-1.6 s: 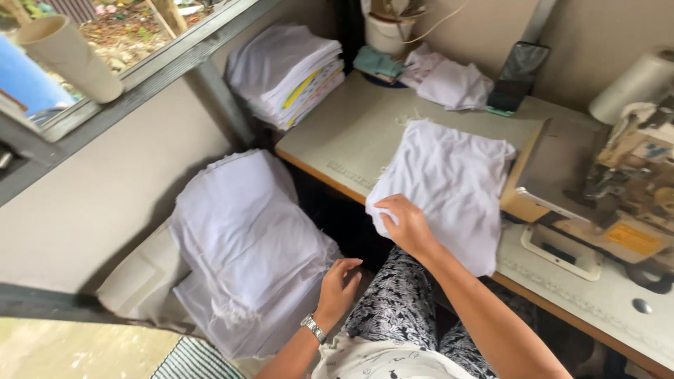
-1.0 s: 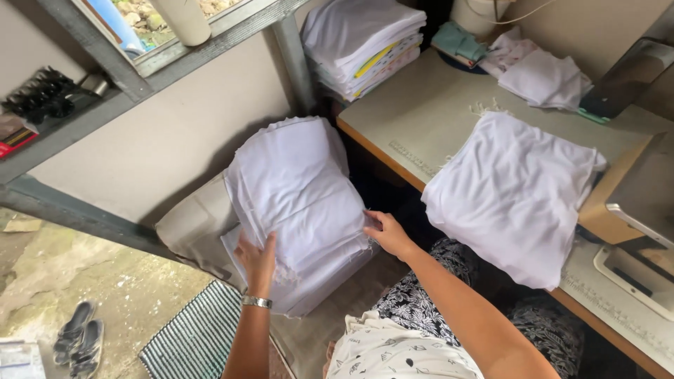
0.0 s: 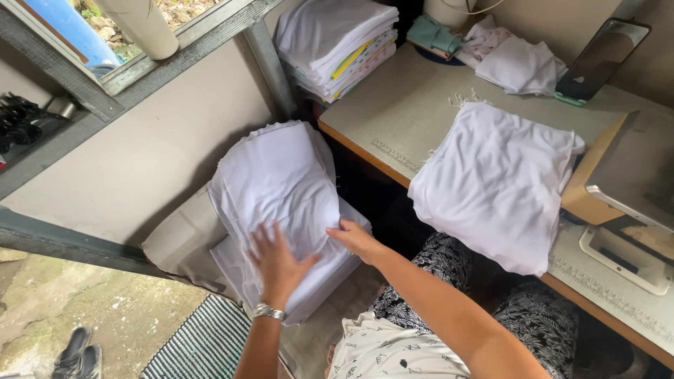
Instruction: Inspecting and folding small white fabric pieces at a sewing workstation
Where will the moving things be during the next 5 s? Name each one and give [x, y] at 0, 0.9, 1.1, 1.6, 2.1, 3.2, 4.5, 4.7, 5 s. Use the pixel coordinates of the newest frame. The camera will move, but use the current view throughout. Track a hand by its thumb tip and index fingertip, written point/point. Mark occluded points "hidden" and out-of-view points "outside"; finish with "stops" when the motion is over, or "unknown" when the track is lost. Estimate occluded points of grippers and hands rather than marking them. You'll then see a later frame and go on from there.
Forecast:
stack of rounded white fabric pieces: [276, 200] [269, 189] [271, 187] [271, 194] [263, 198] [457, 217] [507, 181] [509, 180] [494, 161]
left hand: [321, 257]/[272, 219] [294, 213]/[272, 209] [291, 225]/[277, 208] [296, 223]/[292, 212] [343, 260]/[349, 263] [477, 234]/[465, 221] [500, 143]/[454, 137] [493, 173]/[456, 142] [465, 129]/[449, 96]
right hand: [326, 232]/[327, 225] [325, 234]/[329, 207] [325, 230]/[321, 224] [322, 190]/[323, 193] [282, 211]/[293, 171] [576, 275]/[601, 244] [534, 224]/[552, 205] [539, 235]/[558, 209] [486, 218]/[506, 190]

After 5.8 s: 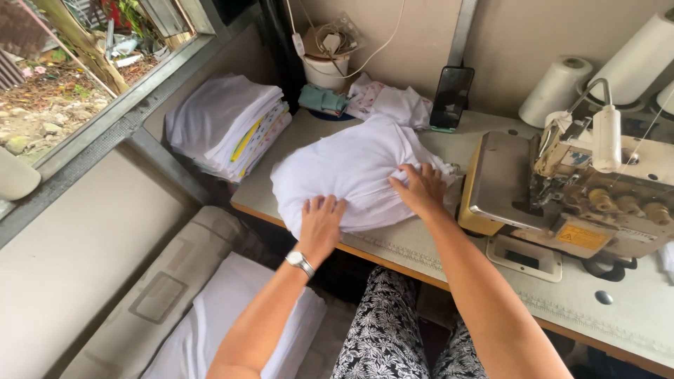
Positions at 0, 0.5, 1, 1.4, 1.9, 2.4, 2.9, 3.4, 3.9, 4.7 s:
stack of rounded white fabric pieces: [353, 174] [341, 169] [330, 173] [323, 182] [305, 170] [300, 173] [298, 179] stops
single white fabric piece: hidden hidden hidden hidden hidden hidden [300, 162] [328, 171] [402, 209] [539, 291]
left hand: [335, 231]/[343, 204] [343, 212]/[319, 186] [330, 229]/[334, 218] [288, 234]/[294, 228] [234, 209]/[240, 197] [271, 229]/[269, 215] [297, 221]/[308, 218] [327, 205]/[326, 207] [445, 243]/[429, 248] [432, 237]/[449, 245]
right hand: [390, 180]/[400, 169] [373, 200]/[381, 184] [384, 186]/[390, 178] [363, 222]/[368, 212] [308, 233]/[299, 211] [322, 205]/[315, 197] [325, 196]/[320, 197] [383, 213]/[379, 215] [437, 250]/[443, 233] [653, 279]/[649, 266]

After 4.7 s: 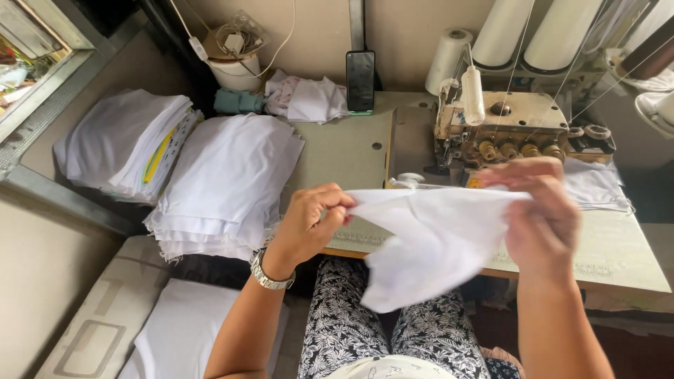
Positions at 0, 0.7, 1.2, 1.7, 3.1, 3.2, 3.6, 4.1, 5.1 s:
single white fabric piece: [432, 234] [388, 199] [392, 194] [382, 193] [402, 180] [402, 180] [398, 181] [397, 183] [376, 188]
left hand: [341, 209]/[358, 213] [399, 109]/[399, 118] [409, 145]/[410, 138] [439, 196]/[435, 178] [386, 175]/[386, 171] [382, 189]/[381, 180] [376, 195]/[372, 191] [375, 184]/[373, 180] [290, 200]/[294, 197]
right hand: [509, 201]/[502, 191] [422, 240]/[405, 229] [430, 203]/[443, 169] [454, 203]/[467, 176] [439, 202]/[460, 190] [440, 201]/[460, 191] [438, 203]/[453, 194] [439, 202]/[440, 198] [434, 205]/[435, 203]

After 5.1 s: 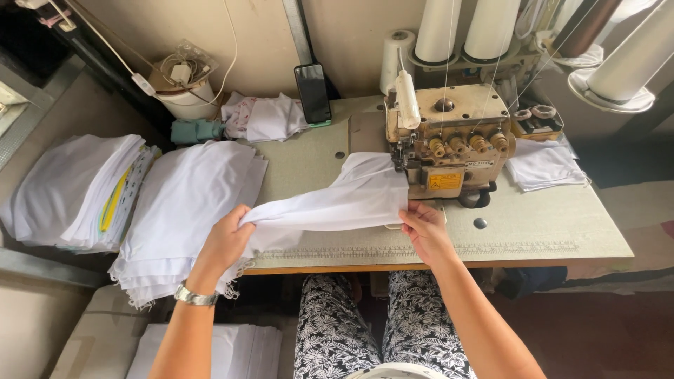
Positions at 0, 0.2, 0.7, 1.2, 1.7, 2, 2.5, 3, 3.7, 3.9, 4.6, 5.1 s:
single white fabric piece: [339, 202] [329, 206] [329, 205] [332, 206] [336, 206] [342, 205] [345, 201] [358, 202] stops
left hand: [252, 229]/[257, 225] [259, 215]/[267, 203] [262, 195]/[267, 189] [269, 197]/[274, 194] [273, 214]/[278, 195] [281, 227]/[291, 203] [286, 204]/[288, 206] [309, 195]/[308, 197] [316, 187]/[321, 192] [315, 188]/[321, 191] [312, 203]/[311, 195] [323, 230]/[317, 204]

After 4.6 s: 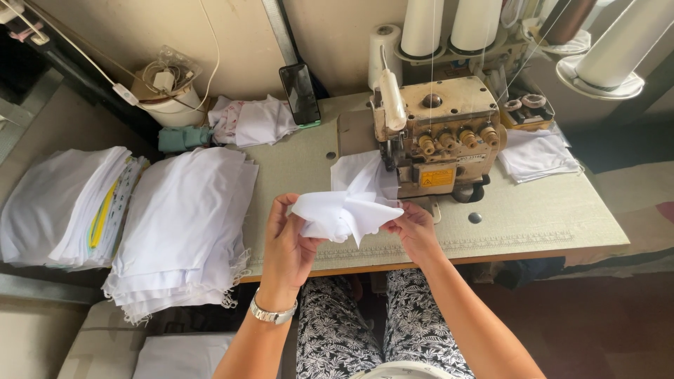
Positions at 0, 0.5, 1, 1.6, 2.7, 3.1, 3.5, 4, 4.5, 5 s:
left hand: [300, 208]/[298, 200] [314, 234]/[306, 208] [296, 214]/[289, 217] [288, 213]/[289, 217] [292, 216]/[292, 218] [293, 215]/[295, 219] [295, 216]/[298, 216] [280, 211]/[290, 215] [286, 212]/[297, 216] [299, 219]/[303, 219]

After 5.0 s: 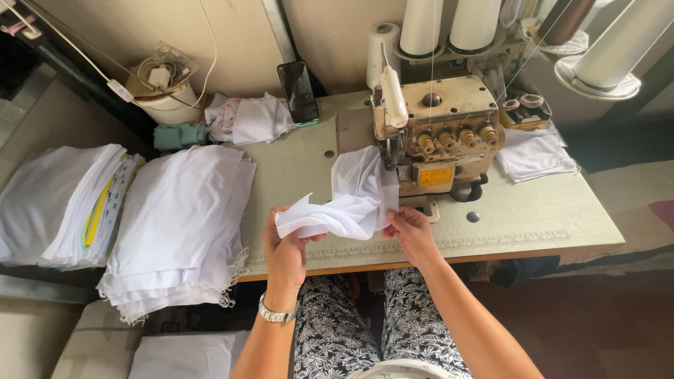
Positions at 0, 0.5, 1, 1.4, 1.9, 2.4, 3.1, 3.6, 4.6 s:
single white fabric piece: [348, 201] [349, 200] [352, 199] [354, 199] [353, 197] [352, 196] [350, 194] [344, 191] [332, 206]
left hand: [297, 217]/[301, 218] [302, 218]/[305, 218] [304, 213]/[310, 217] [305, 215]/[308, 217] [305, 217]/[306, 218] [305, 218]/[308, 219] [303, 218]/[309, 222] [305, 221]/[307, 223] [311, 256]/[317, 251]
right hand: [388, 214]/[387, 214] [386, 215]/[386, 215] [387, 219]/[388, 215] [385, 218]/[388, 215] [387, 215]/[387, 212] [389, 209]/[391, 206] [390, 203]/[391, 195] [374, 210]/[373, 184] [358, 206]/[352, 179]

